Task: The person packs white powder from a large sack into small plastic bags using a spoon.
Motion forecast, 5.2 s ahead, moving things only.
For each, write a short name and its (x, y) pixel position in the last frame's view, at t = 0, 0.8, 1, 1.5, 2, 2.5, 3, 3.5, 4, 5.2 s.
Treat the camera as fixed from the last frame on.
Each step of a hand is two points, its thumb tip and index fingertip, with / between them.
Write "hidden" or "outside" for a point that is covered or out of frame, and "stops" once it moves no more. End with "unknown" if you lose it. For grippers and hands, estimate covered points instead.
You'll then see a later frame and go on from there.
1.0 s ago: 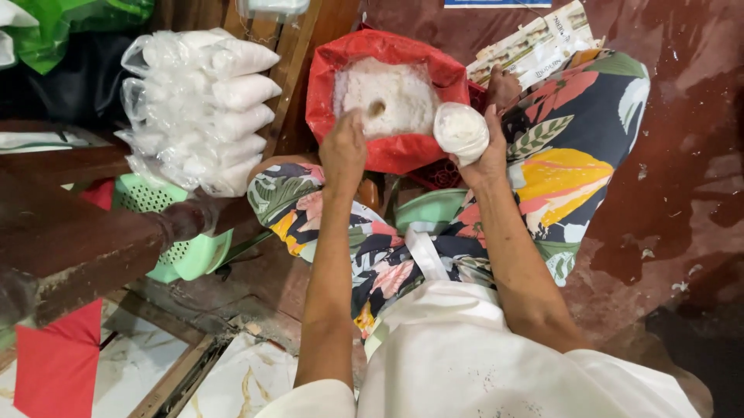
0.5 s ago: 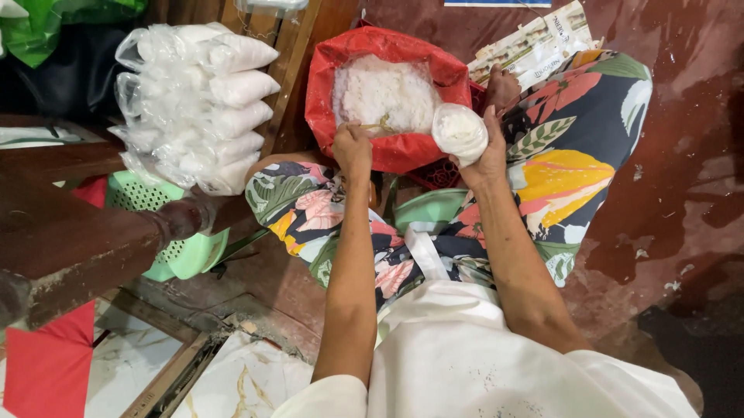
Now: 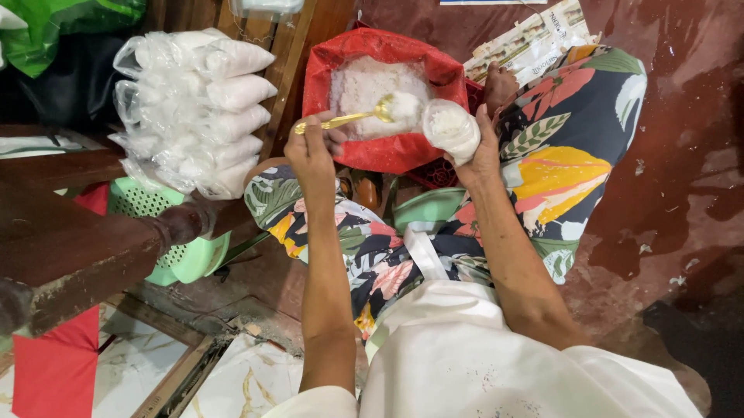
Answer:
gold spoon: (352, 117) (395, 129) (401, 145) (401, 145) hidden hidden hidden hidden hidden hidden
small clear plastic bag of white powder: (451, 129) (465, 131) (466, 130) (444, 152) (437, 164) (435, 141) (439, 156) (449, 161) (444, 160) (448, 153)
left hand: (316, 121)/(332, 113) (398, 147)/(398, 133) (396, 167)/(401, 151) (462, 183)/(469, 181) (445, 142)/(442, 148) (457, 167)/(439, 149) (447, 167)/(436, 158) (441, 131)/(434, 126) (445, 154)/(436, 148) (417, 168)/(414, 141)
right hand: (483, 101)/(462, 123) (485, 108)/(458, 121) (486, 106)/(458, 119) (460, 120)/(432, 129) (447, 124)/(423, 138) (452, 115)/(422, 126) (461, 122)/(431, 130) (459, 126)/(434, 134) (461, 123)/(429, 134) (471, 111)/(449, 131)

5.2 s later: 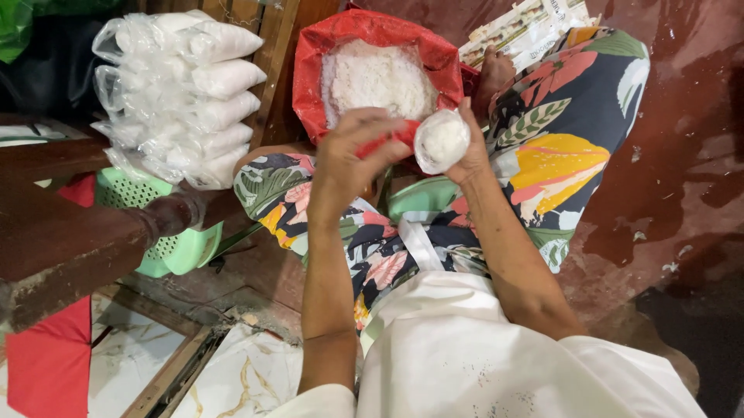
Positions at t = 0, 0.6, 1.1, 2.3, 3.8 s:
gold spoon: hidden hidden (334, 97) hidden (350, 104)
small clear plastic bag of white powder: (442, 142) (485, 121) (471, 123) (446, 128) (457, 125)
left hand: (409, 157)/(406, 130) (383, 121)/(389, 120) (316, 95)/(316, 90) (406, 163)/(414, 156) (324, 111)/(333, 102)
right hand: (465, 98)/(443, 118) (491, 90)/(473, 110) (495, 89)/(477, 106) (477, 89)/(449, 110) (487, 96)/(465, 101)

